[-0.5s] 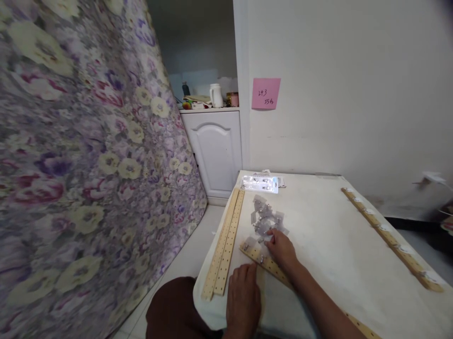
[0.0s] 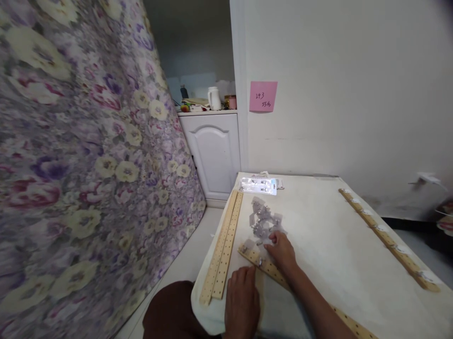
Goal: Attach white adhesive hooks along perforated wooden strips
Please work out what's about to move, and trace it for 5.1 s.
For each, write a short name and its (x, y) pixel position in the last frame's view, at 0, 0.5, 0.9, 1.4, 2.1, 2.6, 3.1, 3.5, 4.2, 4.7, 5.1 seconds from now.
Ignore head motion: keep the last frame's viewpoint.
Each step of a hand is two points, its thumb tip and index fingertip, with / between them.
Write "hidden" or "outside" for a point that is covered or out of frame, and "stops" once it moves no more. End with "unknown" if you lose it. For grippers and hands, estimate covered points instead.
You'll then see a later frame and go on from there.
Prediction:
translucent white adhesive hook: (268, 240) (275, 246) (282, 252) (280, 266) (279, 268) stops
left hand: (250, 290)/(257, 270) (250, 289)/(257, 271) (252, 291)/(261, 273) (264, 304)/(272, 280) (268, 302)/(277, 279) stops

